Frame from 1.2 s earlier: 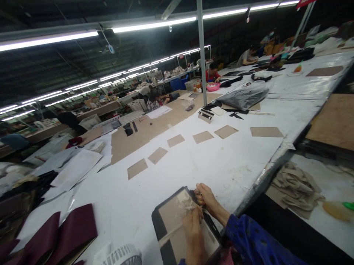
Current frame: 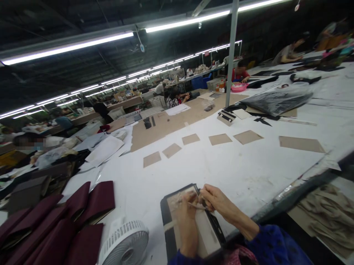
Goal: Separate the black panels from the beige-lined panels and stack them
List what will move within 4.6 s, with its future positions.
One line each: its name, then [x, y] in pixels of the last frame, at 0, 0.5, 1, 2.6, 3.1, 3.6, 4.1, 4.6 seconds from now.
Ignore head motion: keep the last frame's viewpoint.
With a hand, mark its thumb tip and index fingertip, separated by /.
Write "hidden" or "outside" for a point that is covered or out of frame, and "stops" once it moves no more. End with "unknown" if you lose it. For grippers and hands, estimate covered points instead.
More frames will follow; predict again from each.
beige fabric tie strip: [195, 204] [188, 197] [198, 198] [207, 192] [204, 190] [223, 213] [216, 206] [213, 204]
left hand: [191, 195]/[195, 193] [192, 196]/[197, 188] [217, 210]/[214, 204] [208, 203]/[205, 203] [204, 196]/[207, 206] [208, 197]/[208, 205] [212, 202]/[207, 206] [209, 209]/[209, 202]
right hand: [198, 190]/[204, 199] [194, 209]/[202, 214] [206, 192]/[209, 201] [210, 187]/[211, 194] [203, 190]/[203, 194] [227, 210]/[213, 192] [215, 197]/[212, 198] [210, 206]/[209, 205]

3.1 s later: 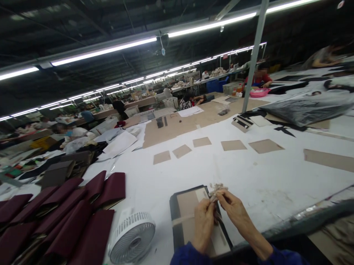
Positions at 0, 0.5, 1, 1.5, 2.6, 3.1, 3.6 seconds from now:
beige fabric tie strip: [216, 193] [235, 219] [228, 211] [224, 208] [217, 202] hidden hidden
left hand: [215, 199]/[217, 210] [220, 201]/[219, 209] [223, 206]/[217, 209] [220, 213]/[220, 206] [212, 205]/[219, 205] unknown
right hand: [215, 192]/[214, 197] [241, 216]/[225, 196] [226, 202]/[224, 203] [220, 211]/[220, 210] [217, 203]/[217, 201] unknown

